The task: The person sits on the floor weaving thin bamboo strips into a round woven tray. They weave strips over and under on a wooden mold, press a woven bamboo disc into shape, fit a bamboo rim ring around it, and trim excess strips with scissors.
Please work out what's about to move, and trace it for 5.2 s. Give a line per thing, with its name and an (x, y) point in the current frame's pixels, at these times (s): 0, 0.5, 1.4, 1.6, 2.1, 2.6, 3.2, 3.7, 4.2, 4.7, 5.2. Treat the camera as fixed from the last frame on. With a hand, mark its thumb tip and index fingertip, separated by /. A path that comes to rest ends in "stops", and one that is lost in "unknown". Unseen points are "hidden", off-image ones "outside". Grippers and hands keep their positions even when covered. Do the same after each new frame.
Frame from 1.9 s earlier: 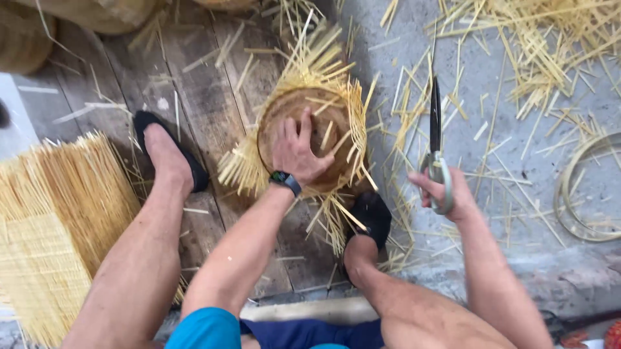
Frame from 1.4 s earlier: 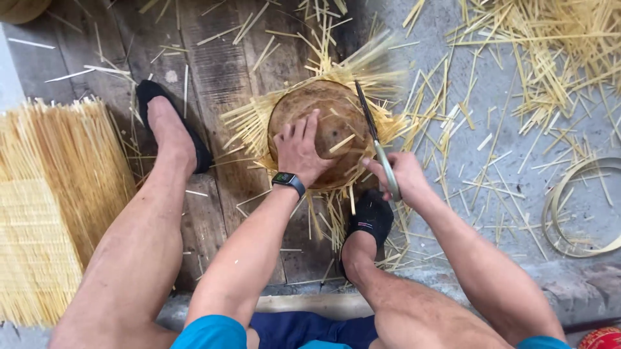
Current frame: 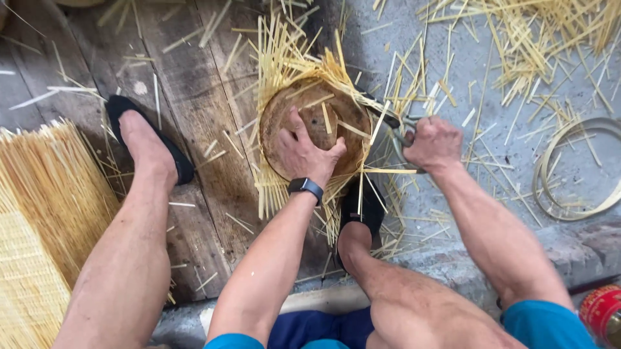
large scissors with grey-green handles: (393, 121) (396, 116) (388, 109) (375, 102) (382, 105) (385, 112) (382, 105) (371, 105) (401, 107) (425, 141) (409, 124)
round bamboo tray with wooden mold: (315, 130) (314, 132) (318, 135) (315, 135) (318, 137) (319, 140) (320, 144) (317, 147) (319, 141) (315, 124) (310, 128)
left hand: (341, 141)/(289, 105) (338, 151)/(300, 102) (331, 168)/(325, 105) (327, 170)/(325, 109) (345, 161)/(329, 121) (348, 172)/(332, 122) (338, 175)/(333, 136) (328, 187)/(334, 145) (341, 153)/(305, 109) (337, 128)/(270, 104) (326, 147)/(294, 99)
right hand: (398, 135)/(421, 133) (407, 124)/(421, 120) (394, 118)/(418, 111) (400, 112)/(412, 105) (405, 113)/(420, 120) (410, 112)/(414, 111) (393, 106)/(405, 98) (385, 100)/(406, 93) (409, 131)/(429, 126) (439, 149)/(447, 141) (417, 140)/(434, 123)

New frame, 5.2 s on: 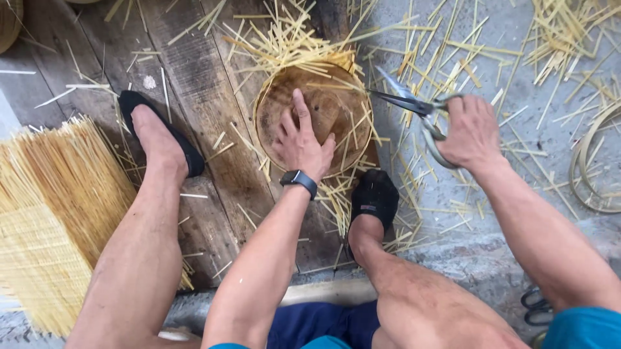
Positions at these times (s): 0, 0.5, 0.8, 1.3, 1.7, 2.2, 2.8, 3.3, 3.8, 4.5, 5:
large scissors with grey-green handles: (423, 109) (401, 91) (385, 84) (387, 101) (389, 92) (388, 77) (366, 86) (366, 84) (375, 92) (422, 72) (422, 72)
round bamboo tray with wooden mold: (312, 118) (316, 119) (317, 126) (314, 123) (315, 126) (317, 121) (314, 129) (310, 131) (310, 137) (320, 128) (325, 129)
left hand: (331, 137)/(293, 88) (328, 150)/(310, 90) (322, 156)/(317, 94) (325, 155)/(323, 95) (341, 150)/(325, 97) (342, 151)/(326, 96) (348, 154)/(334, 117) (329, 173)/(337, 135) (336, 172)/(334, 153) (297, 79)/(294, 77) (332, 66)/(324, 69)
right hand: (431, 126)/(451, 107) (419, 95)/(435, 98) (404, 88)/(421, 82) (390, 118)/(421, 103) (399, 108)/(426, 92) (409, 82)/(429, 81) (392, 96)/(411, 67) (390, 95)/(413, 83) (399, 100)/(413, 97) (369, 99)/(374, 93) (372, 104)/(376, 104)

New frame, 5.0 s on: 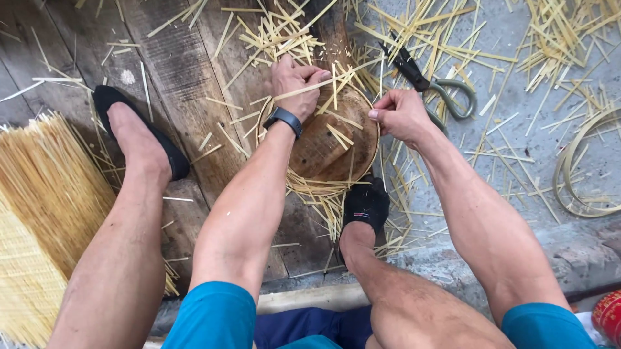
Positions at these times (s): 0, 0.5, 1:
round bamboo tray with wooden mold: (322, 138) (321, 135) (321, 125)
left hand: (329, 74)/(321, 76) (268, 127)/(262, 126) (270, 147)/(275, 144)
right hand: (370, 113)/(375, 113) (375, 136)/(374, 135) (375, 147)/(372, 143)

